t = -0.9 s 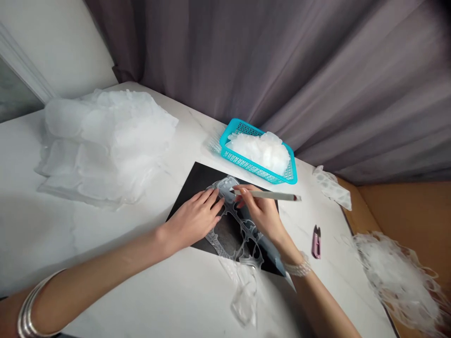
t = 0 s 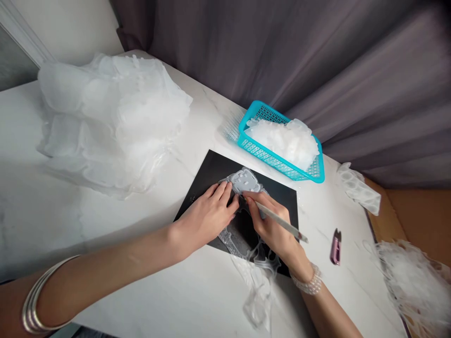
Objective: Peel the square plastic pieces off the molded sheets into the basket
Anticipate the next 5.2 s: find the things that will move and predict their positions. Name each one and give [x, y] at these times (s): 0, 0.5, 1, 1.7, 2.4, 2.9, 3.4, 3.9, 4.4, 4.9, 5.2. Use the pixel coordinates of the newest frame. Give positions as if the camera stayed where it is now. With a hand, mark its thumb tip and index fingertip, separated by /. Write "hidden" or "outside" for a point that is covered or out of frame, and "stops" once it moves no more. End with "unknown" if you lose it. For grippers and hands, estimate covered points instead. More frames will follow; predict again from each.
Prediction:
white-wrapped craft knife: [276, 219] [273, 218] [252, 228] [382, 229] [307, 321] [353, 297] outside [322, 237] [331, 279] [337, 303] outside
square translucent plastic piece: [244, 181] [244, 181] [246, 179] [296, 208] [255, 202] [255, 203] [254, 203] [245, 206] [257, 207] [246, 224] [240, 221]
stringy plastic sheet skeleton: [248, 249] [249, 257] [250, 242] [259, 237] [258, 249] [263, 248] [266, 258] stops
left hand: [234, 210]/[237, 194] [236, 212]/[237, 193] [232, 211]/[234, 194] [233, 209]/[238, 191] [258, 198]/[258, 207] [255, 199]/[250, 213] [253, 196]/[255, 203] [248, 198]/[248, 195] [253, 203]/[236, 231] [260, 215]/[257, 205] [256, 209]/[255, 208]
right hand: [248, 199]/[240, 197] [246, 199]/[236, 194] [239, 200]/[229, 186] [348, 208]/[332, 200] [273, 240]/[251, 211] [280, 230]/[266, 207] [303, 253]/[280, 233] [267, 209]/[291, 210] [272, 220]/[303, 237] [276, 236]/[303, 255] [347, 239]/[291, 213]

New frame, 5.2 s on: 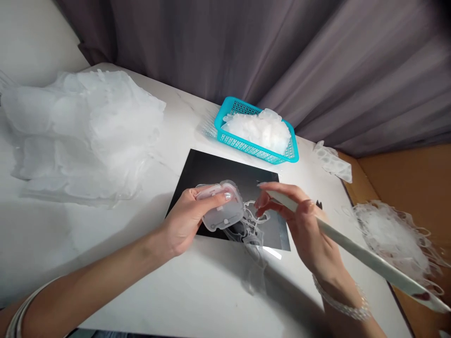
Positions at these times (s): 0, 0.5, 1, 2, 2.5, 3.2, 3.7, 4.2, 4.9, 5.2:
white-wrapped craft knife: [363, 253] [318, 246] [318, 257] [271, 241] [274, 250] [293, 225] [275, 232] [277, 255] [280, 235] [274, 239]
square translucent plastic piece: [221, 206] [223, 202] [223, 203] [224, 205] [228, 207] [219, 203] [223, 214] [228, 227] [222, 216] [216, 216]
left hand: [232, 192]/[233, 192] [233, 193]/[241, 194] [235, 197]/[238, 193] [242, 204]/[240, 202] [242, 204]/[244, 209] [234, 200]/[227, 172] [238, 205]/[231, 182] [252, 228]/[245, 176] [236, 221]/[244, 191] [235, 204]/[222, 193]
right hand: [298, 197]/[260, 189] [258, 213]/[242, 199] [255, 215]/[240, 199] [241, 205]/[235, 209] [249, 214]/[242, 217] [262, 207]/[254, 207] [241, 207]/[247, 218] [252, 234]/[250, 244] [241, 211]/[240, 221] [243, 211]/[238, 215]

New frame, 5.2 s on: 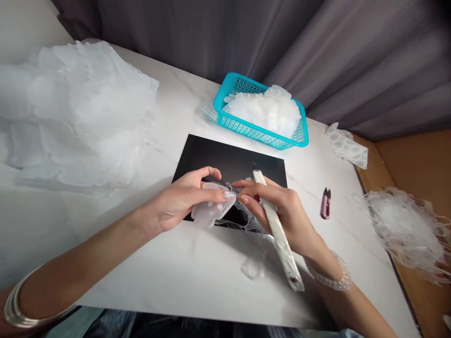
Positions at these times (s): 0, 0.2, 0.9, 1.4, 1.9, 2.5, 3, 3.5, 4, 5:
white-wrapped craft knife: [276, 228] [273, 233] [285, 191] [282, 244] [295, 249] [336, 198] [334, 198] [329, 241] [294, 251] [293, 249]
square translucent plastic piece: [214, 204] [216, 207] [223, 202] [221, 201] [225, 212] [223, 203] [217, 197] [220, 204] [224, 209] [223, 210]
pink thread snips: [326, 203] [326, 203] [326, 203] [326, 203] [326, 203] [326, 203] [326, 197] [249, 198] [257, 216] [256, 217]
left hand: [234, 191]/[220, 179] [238, 198]/[227, 181] [246, 204]/[240, 164] [245, 203]/[238, 171] [242, 201]/[247, 194] [234, 188]/[241, 188] [220, 180]/[232, 177] [240, 202]/[241, 201] [243, 213]/[249, 213] [244, 212]/[251, 217]
right hand: [243, 198]/[238, 204] [243, 205]/[235, 205] [271, 179]/[266, 170] [245, 209]/[240, 202] [254, 197]/[251, 200] [316, 195]/[341, 199] [328, 200]/[335, 195] [287, 201]/[297, 216] [259, 230]/[279, 246] [258, 236]/[279, 249]

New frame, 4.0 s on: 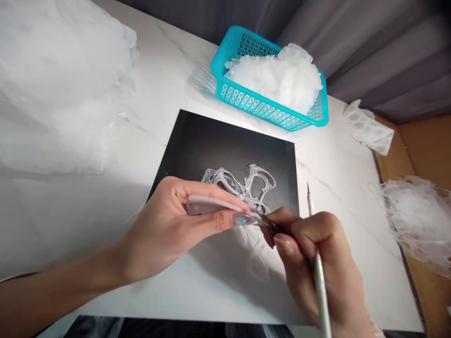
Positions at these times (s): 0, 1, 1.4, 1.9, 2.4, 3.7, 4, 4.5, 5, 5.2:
white-wrapped craft knife: [319, 268] [314, 263] [310, 262] [315, 262] [311, 260] [345, 192] [314, 259] stops
square translucent plastic piece: [220, 207] [218, 208] [217, 207] [219, 207] [217, 207] [214, 203] [213, 200] [216, 204] stops
pink thread snips: [271, 225] [267, 223] [265, 224] [266, 221] [262, 222] [332, 176] hidden [269, 220] [272, 222] [272, 222]
left hand: [246, 212]/[255, 213] [248, 211]/[257, 217] [247, 213]/[253, 218] [244, 211]/[254, 218] [246, 215]/[252, 220] [237, 191]/[243, 192] [241, 197]/[243, 200] [242, 210]/[252, 205] [245, 211]/[254, 206] [245, 214]/[254, 205]
right hand: [267, 233]/[294, 257] [265, 239]/[294, 260] [267, 231]/[295, 259] [268, 232]/[296, 258] [266, 232]/[297, 255] [327, 176]/[342, 185] [268, 215]/[290, 230] [265, 232]/[292, 251] [262, 234]/[297, 255] [261, 236]/[295, 256]

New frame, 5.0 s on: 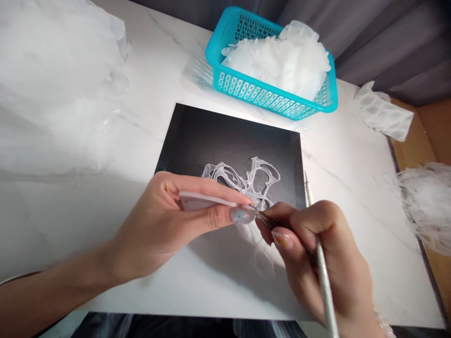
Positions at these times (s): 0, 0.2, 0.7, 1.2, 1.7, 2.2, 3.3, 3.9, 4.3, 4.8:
white-wrapped craft knife: [321, 258] [322, 258] [322, 259] [324, 259] [350, 173] [343, 173] [327, 286] [322, 278] [321, 275] [317, 253]
square translucent plastic piece: [214, 203] [214, 203] [213, 204] [213, 204] [216, 200] [215, 206] [222, 227] [223, 231] [224, 219] [241, 200]
pink thread snips: [269, 222] [269, 222] [269, 222] [271, 224] [335, 162] [337, 171] [339, 182] stops
left hand: [245, 207]/[253, 201] [244, 210]/[253, 201] [242, 210]/[253, 204] [242, 210]/[252, 204] [239, 188]/[245, 187] [242, 204]/[250, 205] [245, 209]/[240, 221] [245, 207]/[244, 220] [245, 208]/[255, 207] [237, 195]/[248, 171]
right hand: [265, 231]/[303, 254] [263, 234]/[301, 255] [270, 231]/[302, 253] [266, 232]/[306, 257] [327, 168]/[352, 169] [334, 172]/[338, 170] [250, 214]/[251, 213] [258, 215]/[254, 215] [252, 215]/[255, 209] [270, 188]/[272, 185]

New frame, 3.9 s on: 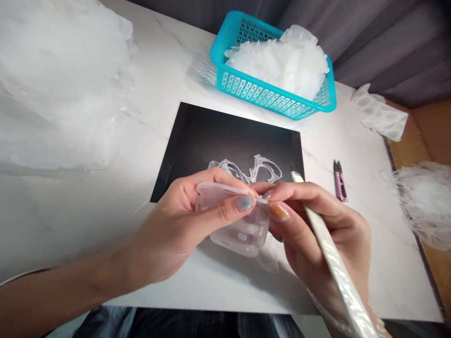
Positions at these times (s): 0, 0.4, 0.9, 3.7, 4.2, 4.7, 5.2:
white-wrapped craft knife: [331, 255] [330, 254] [322, 241] [375, 301] outside [432, 208] [90, 110]
square translucent plastic piece: [234, 218] [233, 208] [247, 192] hidden hidden hidden hidden
stringy plastic sheet skeleton: [252, 175] [252, 175] [252, 175] [424, 337] outside hidden hidden
left hand: [256, 195]/[255, 207] [254, 197]/[264, 196] [245, 186]/[254, 165] [450, 292]/[401, 253] unknown
right hand: [267, 203]/[263, 203] [261, 203]/[264, 198] [275, 182]/[277, 179] [350, 271]/[370, 276] outside unknown

